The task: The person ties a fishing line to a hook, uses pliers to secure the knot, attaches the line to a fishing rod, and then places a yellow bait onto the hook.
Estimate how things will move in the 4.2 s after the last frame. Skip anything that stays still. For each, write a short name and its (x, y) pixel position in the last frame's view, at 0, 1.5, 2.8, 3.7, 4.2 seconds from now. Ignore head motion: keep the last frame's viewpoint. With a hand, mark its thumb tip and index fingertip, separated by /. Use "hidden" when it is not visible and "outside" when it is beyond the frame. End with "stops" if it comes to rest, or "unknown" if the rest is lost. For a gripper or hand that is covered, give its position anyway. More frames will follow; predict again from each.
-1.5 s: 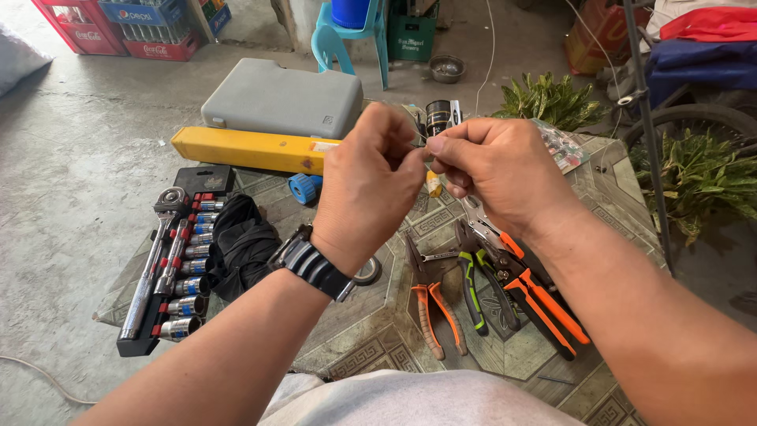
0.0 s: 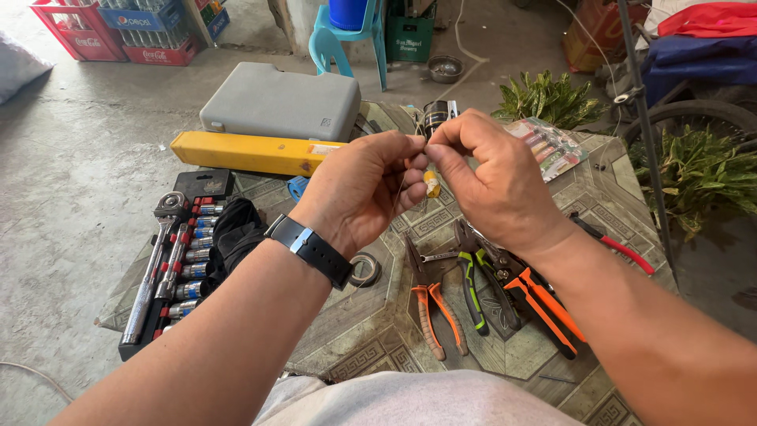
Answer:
thin clear fishing line: (426, 160) (445, 127) (452, 134) (449, 147) (432, 128)
small metal fishing hook: (426, 146) (437, 146) (449, 148) (443, 146) hidden
left hand: (409, 138)/(418, 145) (430, 134)/(431, 148) (444, 161)/(438, 163) (442, 153)/(439, 166) (418, 129)/(419, 137)
right hand: (433, 148)/(436, 142) (453, 126)/(458, 121) (459, 134)/(457, 125) (455, 126)/(448, 128) (450, 108)/(441, 111)

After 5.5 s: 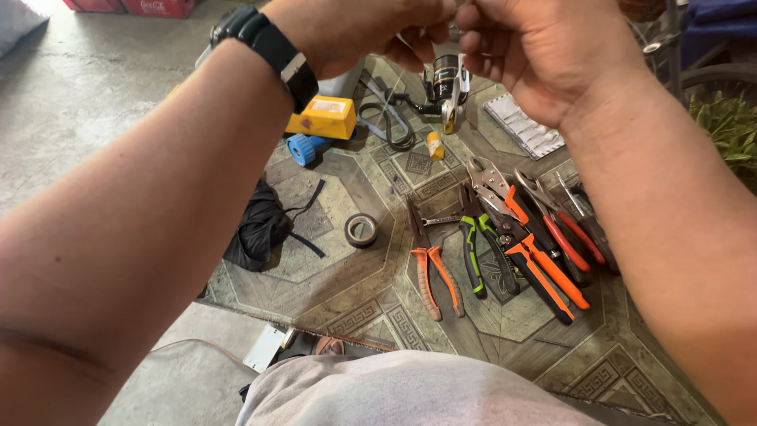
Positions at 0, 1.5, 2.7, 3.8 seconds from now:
thin clear fishing line: (457, 21) (480, 18) (481, 40) (457, 52)
small metal fishing hook: hidden hidden (471, 58) (450, 76)
left hand: (448, 2)/(444, 22) (463, 28)/(473, 44) (468, 53)/(468, 69) (443, 81)/(443, 90)
right hand: outside/(477, 3) outside/(488, 14) outside/(480, 33) (500, 77)/(480, 55)

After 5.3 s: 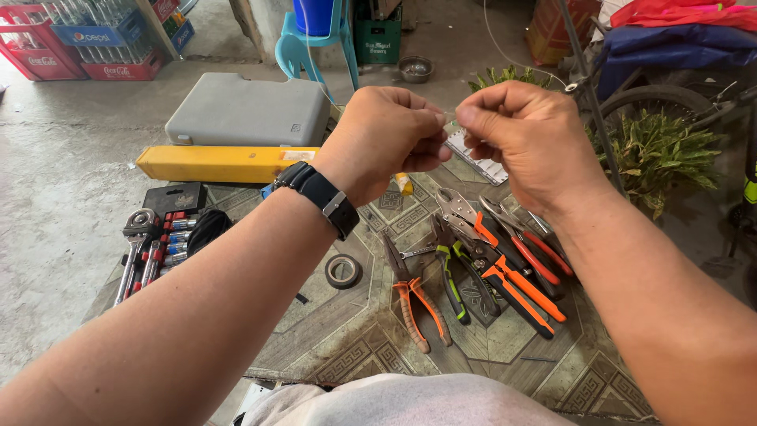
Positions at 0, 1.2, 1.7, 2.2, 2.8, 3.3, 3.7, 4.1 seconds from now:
thin clear fishing line: (451, 121) (445, 118) (442, 123) (451, 118) (449, 121) (458, 146) (451, 120) (446, 122)
left hand: (439, 112)/(441, 120) (441, 123)/(443, 115) (412, 126)/(415, 128) (451, 108)/(441, 122) (437, 128)/(439, 111) (446, 131)/(427, 131) (442, 115)/(438, 129) (439, 112)/(445, 122)
right hand: (466, 110)/(462, 111) (458, 105)/(445, 102) (479, 109)/(477, 108) (460, 113)/(462, 108) (462, 106)/(458, 119) (464, 115)/(446, 122) (454, 121)/(454, 99) (454, 112)/(450, 109)

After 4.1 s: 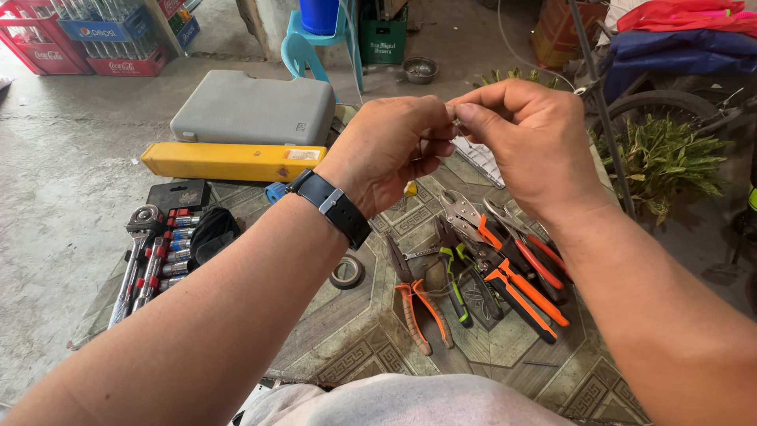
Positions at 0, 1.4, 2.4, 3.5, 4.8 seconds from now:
thin clear fishing line: (454, 122) (464, 134) (473, 123) (489, 116) (523, 90)
small metal fishing hook: (455, 123) hidden hidden hidden (516, 90)
left hand: (447, 112)/(453, 122) (450, 133)/(451, 126) (472, 114)/(461, 112) (476, 112)/(478, 114) (506, 93)/(499, 100)
right hand: (462, 112)/(459, 109) (479, 127)/(477, 133) (478, 117)/(478, 123) (506, 98)/(503, 106) (558, 55)/(531, 77)

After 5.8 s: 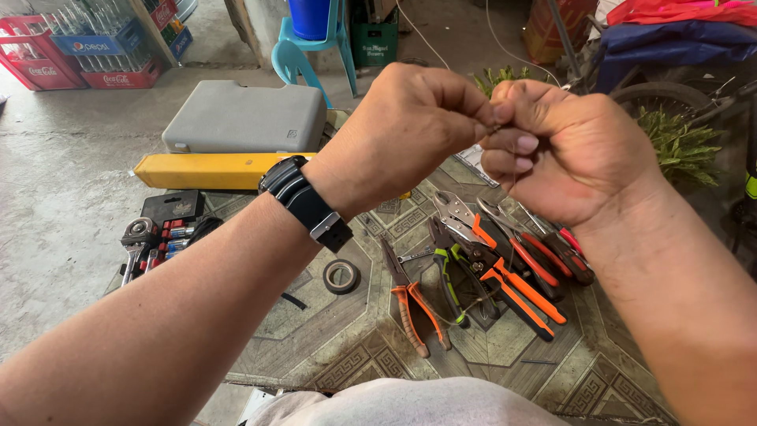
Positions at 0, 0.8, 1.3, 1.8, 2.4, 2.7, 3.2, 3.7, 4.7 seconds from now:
thin clear fishing line: (494, 125) (474, 124) (475, 134) (470, 138) (470, 136) (474, 130) (467, 127) (471, 119) (473, 130)
left hand: (478, 130)/(485, 122) (469, 117)/(468, 136) (478, 138)/(464, 145) (466, 139)/(450, 147) (468, 123)/(464, 118) (470, 132)/(456, 127) (462, 127)/(448, 137) (461, 126)/(442, 132) (466, 127)/(443, 133)
right hand: (515, 95)/(510, 102) (494, 109)/(488, 109) (484, 120)/(479, 119) (479, 128)/(472, 130) (483, 117)/(478, 118) (483, 111)/(477, 117) (480, 123)/(474, 106) (489, 114)/(489, 83) (487, 126)/(496, 83)

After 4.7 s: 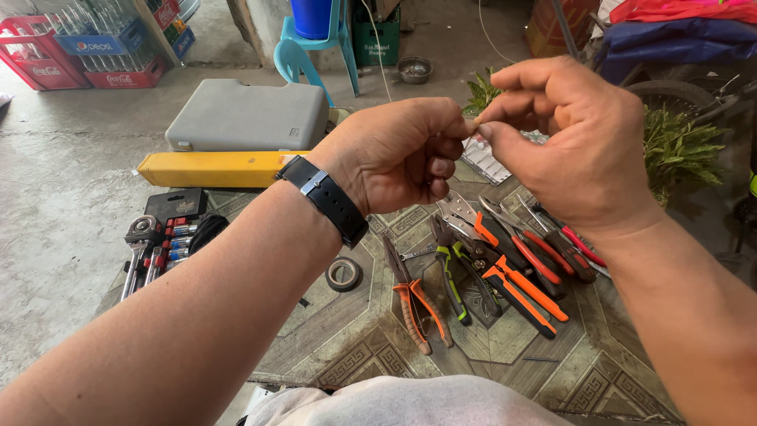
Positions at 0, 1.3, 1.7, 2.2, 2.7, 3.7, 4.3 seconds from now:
thin clear fishing line: (475, 128) (488, 133) (495, 127) (504, 122) (504, 116) (474, 102) (472, 79)
small metal fishing hook: (475, 127) hidden hidden hidden (504, 115) hidden hidden
left hand: (468, 124)/(445, 130) (461, 111)/(442, 87) (483, 122)/(471, 124) (499, 123)/(487, 127) (496, 101)/(488, 114) outside/(428, 10) outside/(392, 17)
right hand: (489, 123)/(499, 80) (516, 112)/(523, 89) (513, 115)/(517, 88) (525, 114)/(506, 123) (529, 109)/(515, 121) (507, 124)/(497, 132) (520, 118)/(513, 129)

